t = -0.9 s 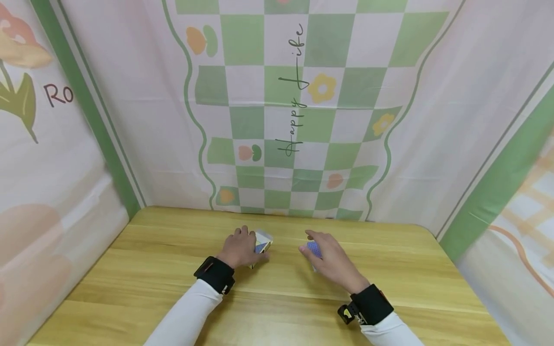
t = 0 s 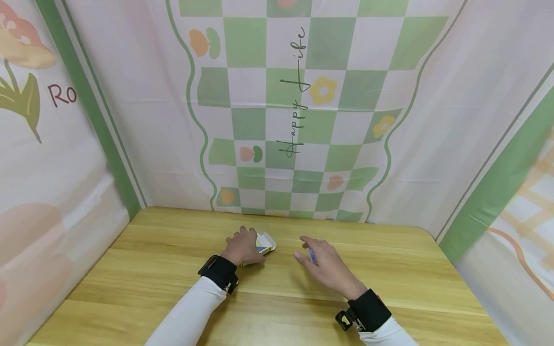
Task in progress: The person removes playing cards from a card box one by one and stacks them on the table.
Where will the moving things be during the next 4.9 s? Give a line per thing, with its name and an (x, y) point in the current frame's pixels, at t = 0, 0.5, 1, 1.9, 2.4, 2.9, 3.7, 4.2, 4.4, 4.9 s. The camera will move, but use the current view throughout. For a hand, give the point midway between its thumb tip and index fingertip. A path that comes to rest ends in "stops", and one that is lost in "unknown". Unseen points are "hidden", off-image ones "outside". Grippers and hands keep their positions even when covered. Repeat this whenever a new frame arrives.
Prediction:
playing card box: (262, 245) (266, 243) (269, 242) (272, 244) (273, 246) (275, 248) (278, 252) (277, 252) (276, 251) (273, 250)
left hand: (268, 252) (271, 244) (276, 242) (285, 244) (287, 245) (289, 249) stops

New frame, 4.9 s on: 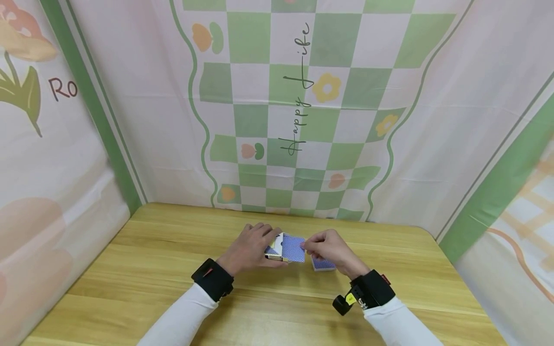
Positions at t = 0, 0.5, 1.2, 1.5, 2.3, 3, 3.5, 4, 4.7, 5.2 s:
blue-backed playing card: (293, 249) (294, 248) (295, 251) (297, 251) (312, 250) (319, 243) (322, 241) (320, 246) stops
right hand: (313, 248) (312, 239) (301, 253) (303, 254) (322, 253) (333, 247) (334, 246) (332, 255) stops

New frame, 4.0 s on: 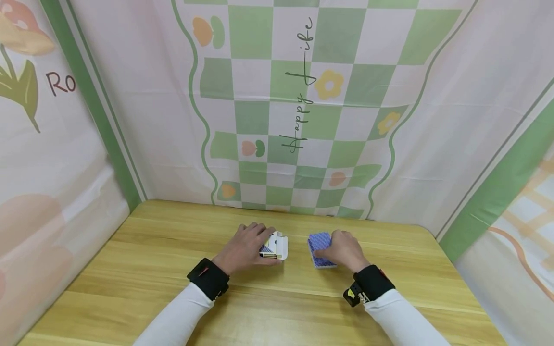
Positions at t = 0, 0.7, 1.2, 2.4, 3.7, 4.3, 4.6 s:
blue-backed playing card: (320, 244) (319, 248) (318, 247) (319, 248) (318, 248) (319, 252) (322, 261)
right hand: (333, 253) (331, 255) (330, 254) (330, 255) (330, 255) (327, 244) (313, 243)

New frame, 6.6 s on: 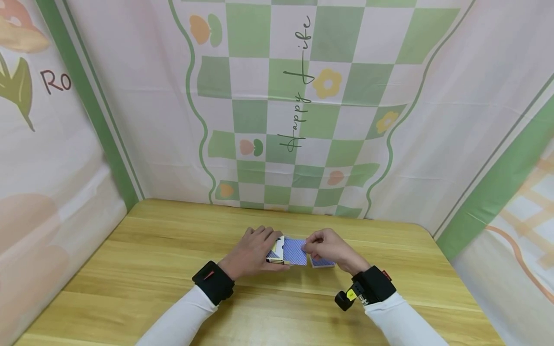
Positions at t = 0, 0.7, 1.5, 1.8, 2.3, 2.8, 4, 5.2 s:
blue-backed playing card: (294, 252) (295, 252) (298, 254) (302, 253) (315, 248) stops
right hand: (314, 250) (304, 251) (306, 260) (312, 258) (326, 252) (332, 248) (330, 250) (330, 252)

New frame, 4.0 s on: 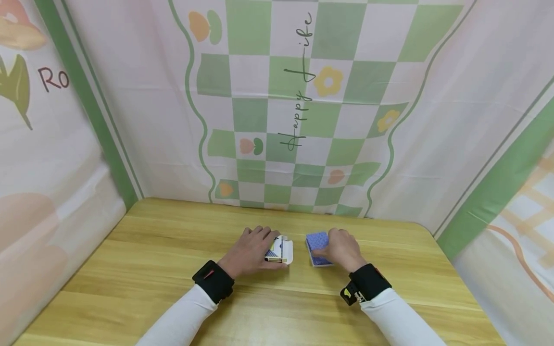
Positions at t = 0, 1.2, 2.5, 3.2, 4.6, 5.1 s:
blue-backed playing card: (319, 244) (318, 246) (317, 247) (320, 261) stops
right hand: (331, 250) (330, 252) (330, 252) (311, 243) (302, 251) (307, 249)

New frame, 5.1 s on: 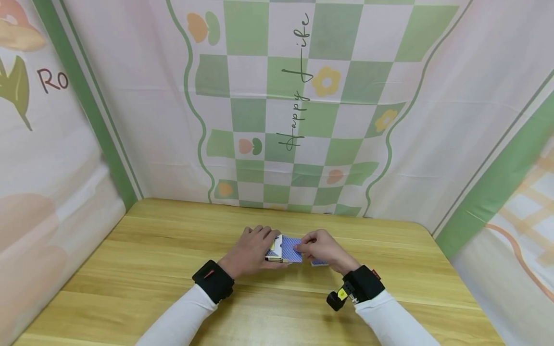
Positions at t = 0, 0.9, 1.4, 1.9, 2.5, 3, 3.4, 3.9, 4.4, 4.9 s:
blue-backed playing card: (292, 250) (292, 250) (292, 250) (293, 251) (295, 252) (297, 252) (304, 250) (313, 244) stops
right hand: (306, 249) (304, 243) (301, 252) (302, 256) (300, 258) (304, 254) (315, 253) (325, 249) stops

